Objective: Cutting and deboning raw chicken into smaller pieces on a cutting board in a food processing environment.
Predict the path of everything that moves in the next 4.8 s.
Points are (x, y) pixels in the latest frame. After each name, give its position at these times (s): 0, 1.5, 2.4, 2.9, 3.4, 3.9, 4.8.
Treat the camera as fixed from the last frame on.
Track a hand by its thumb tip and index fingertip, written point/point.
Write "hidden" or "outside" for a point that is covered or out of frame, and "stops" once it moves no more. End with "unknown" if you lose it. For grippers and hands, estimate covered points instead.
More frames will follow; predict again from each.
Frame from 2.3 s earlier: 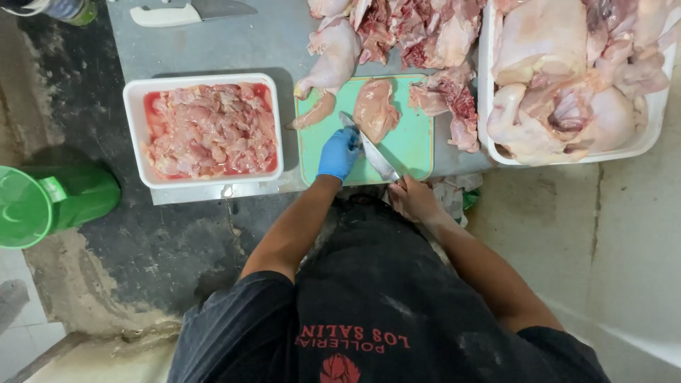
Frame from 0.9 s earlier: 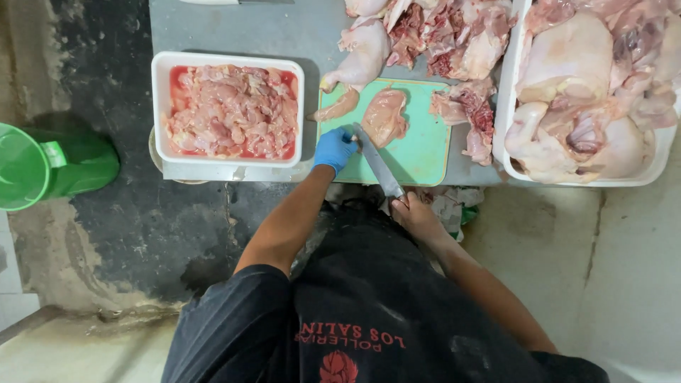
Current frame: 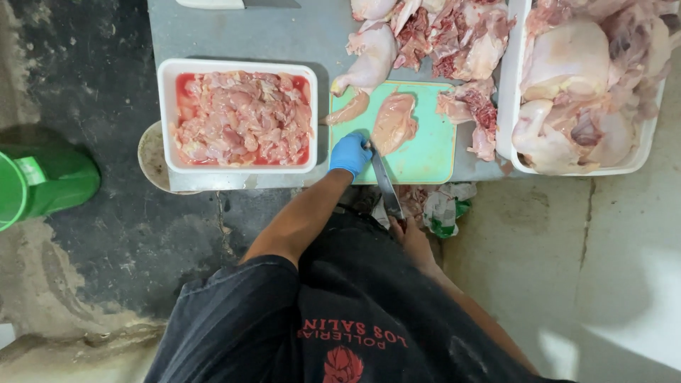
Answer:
large chef's knife with dark handle: (387, 191) (420, 171) (441, 190) (430, 189) (402, 160) (424, 179) (412, 183)
boneless chicken breast: (395, 121) (395, 121) (390, 140) (370, 133) (388, 129) (391, 136) (429, 120)
chicken tenderloin strip: (350, 110) (350, 110) (350, 110) (350, 110) (350, 110) (350, 110) (390, 134)
left hand: (371, 149)/(367, 148) (285, 216)/(281, 208) (399, 159)/(406, 120) (385, 153)/(385, 148) (397, 148)/(398, 150) (251, 97)/(258, 88) (380, 148)/(387, 117)
right hand: (391, 219)/(401, 228) (419, 207)/(428, 214) (441, 222)/(445, 229) (435, 222)/(438, 220) (413, 177)/(406, 182) (434, 205)/(429, 222) (414, 215)/(420, 210)

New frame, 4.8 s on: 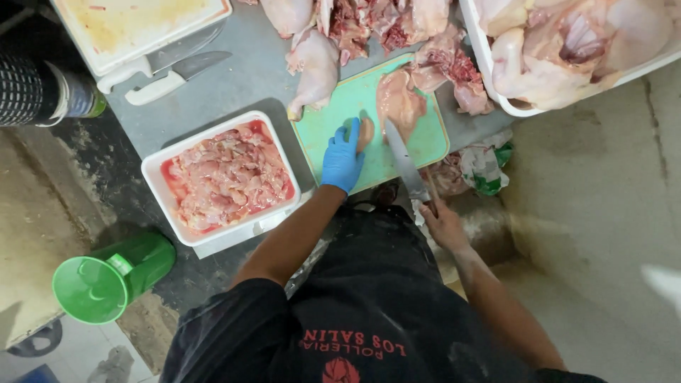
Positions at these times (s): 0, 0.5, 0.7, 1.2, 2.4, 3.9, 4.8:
large chef's knife with dark handle: (409, 172) (389, 176) (386, 174) (381, 182) (399, 202) (389, 203) (385, 198)
chicken tenderloin strip: (364, 134) (364, 140) (364, 138) (364, 139) (364, 135) (357, 143) (360, 148)
left hand: (360, 153)/(353, 119) (375, 149)/(368, 121) (373, 149)/(365, 121) (372, 147)/(365, 120) (373, 129)/(362, 128) (352, 143)/(347, 138) (357, 144)/(351, 144)
right hand: (421, 206)/(429, 196) (398, 204)/(400, 220) (396, 202)/(398, 217) (388, 210)/(390, 221) (415, 234)/(428, 243) (404, 227)/(415, 235) (396, 222)/(405, 233)

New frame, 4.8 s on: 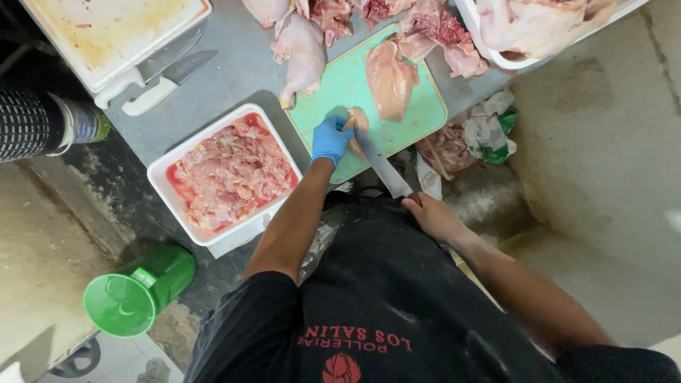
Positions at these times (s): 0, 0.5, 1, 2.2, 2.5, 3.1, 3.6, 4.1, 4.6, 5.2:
large chef's knife with dark handle: (388, 174) (393, 184) (431, 126) (463, 122) (444, 136) (432, 133) (415, 130) (398, 130) (384, 134) (416, 184)
boneless chicken breast: (390, 79) (390, 79) (390, 79) (391, 84) (389, 113) (394, 114) (395, 110) (392, 109) (391, 112) (395, 124)
chicken tenderloin strip: (358, 130) (356, 128) (357, 117) (315, 116) stops
left hand: (355, 126)/(348, 128) (349, 128)/(346, 125) (357, 119)/(342, 102) (404, 101)/(407, 70) (388, 146)/(394, 114) (406, 132)/(409, 101) (405, 131)/(410, 101) (403, 128)/(408, 99) (407, 130)/(412, 101) (398, 121)/(421, 98)
right hand: (403, 197)/(413, 207) (416, 204)/(429, 218) (446, 163)/(454, 184) (468, 156)/(464, 175) (453, 166)/(451, 185) (447, 155)/(448, 177) (433, 145)/(436, 168) (415, 148)/(424, 164) (401, 156)/(410, 167) (437, 200)/(453, 214)

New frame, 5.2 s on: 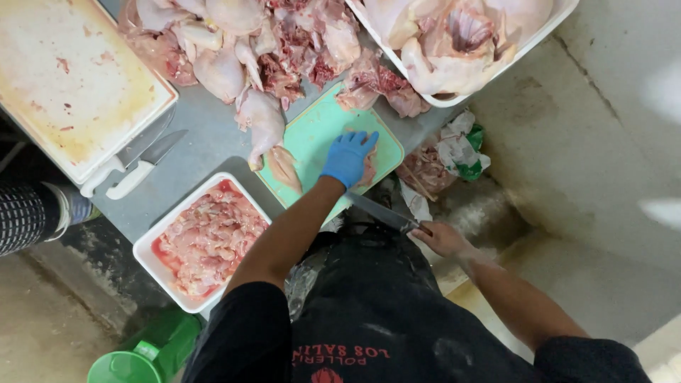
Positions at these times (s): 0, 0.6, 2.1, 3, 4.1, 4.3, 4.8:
large chef's knife with dark handle: (388, 216) (410, 194) (373, 164) (364, 180) (365, 228) (375, 228) (401, 214)
thin chicken breast slice: hidden (308, 177) (280, 164) stops
left hand: (363, 160)/(379, 137) (302, 177)/(311, 163) (369, 176)/(367, 147) (367, 175)/(366, 146) (369, 171)/(368, 144) (362, 148)/(382, 127) (349, 144)/(355, 140)
right hand: (410, 228)/(429, 239) (422, 216)/(427, 232) (389, 177)/(397, 195) (384, 194)/(396, 210) (385, 240)/(398, 247) (398, 241)/(414, 246) (414, 240)/(428, 251)

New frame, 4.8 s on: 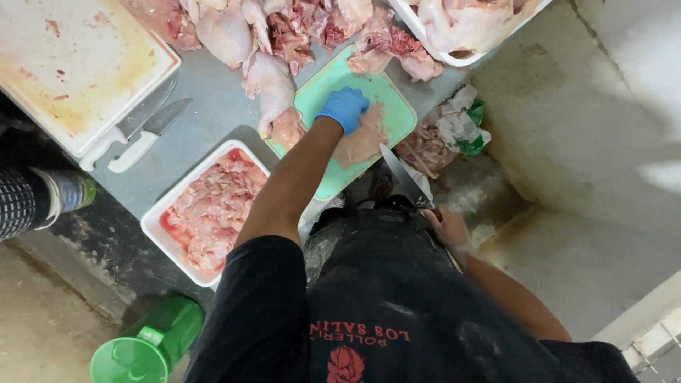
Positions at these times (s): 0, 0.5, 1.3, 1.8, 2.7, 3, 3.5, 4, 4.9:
large chef's knife with dark handle: (409, 185) (403, 175) (396, 164) (394, 160) (373, 141) (375, 153) (372, 155) (364, 158) (362, 206)
thin chicken breast slice: (360, 126) (358, 123) (299, 145) (281, 133) stops
left hand: (355, 116)/(360, 112) (342, 128)/(355, 121) (286, 129)/(283, 123) (373, 151)/(369, 123) (366, 156)/(365, 126) (366, 154)/(366, 126) (365, 154)/(365, 125) (366, 154)/(367, 126) (359, 136)/(368, 110)
right hand: (422, 209)/(435, 220) (414, 199)/(424, 208) (407, 191)/(416, 203) (404, 186)/(406, 204) (383, 160)/(386, 181) (388, 168)/(394, 190) (387, 171)/(398, 190) (378, 173)/(390, 190) (379, 221)/(393, 231)

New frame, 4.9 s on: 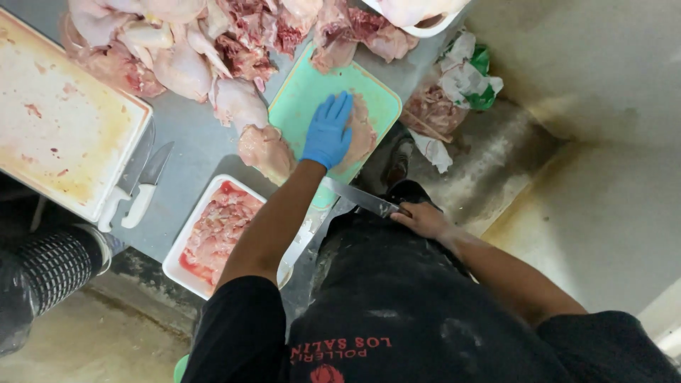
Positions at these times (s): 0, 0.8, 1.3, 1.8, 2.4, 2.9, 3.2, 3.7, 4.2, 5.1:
large chef's knife with dark handle: (368, 201) (402, 161) (414, 145) (428, 123) (416, 92) (415, 77) (417, 79) (384, 111) (364, 111) (438, 102)
boneless chicken breast: (353, 132) (346, 134) (346, 134) (356, 139) (350, 152) (349, 128) stops
thin chicken breast slice: hidden (326, 154) (262, 150) stops
left hand: (349, 128)/(350, 99) (328, 159)/(328, 152) (308, 125)/(307, 95) (357, 126)/(358, 126) (356, 157)/(360, 147) (324, 122)/(317, 108) (337, 114)/(339, 108) (327, 132)/(312, 123) (320, 124)/(318, 125) (307, 139)/(306, 140)
right hand: (388, 213)/(406, 219) (418, 185)/(434, 192) (428, 170)/(445, 182) (441, 150)/(459, 161) (440, 108)/(452, 110) (445, 92)/(463, 95) (450, 94)/(471, 101) (433, 119)/(443, 108) (398, 115)/(409, 102) (487, 102)/(500, 92)

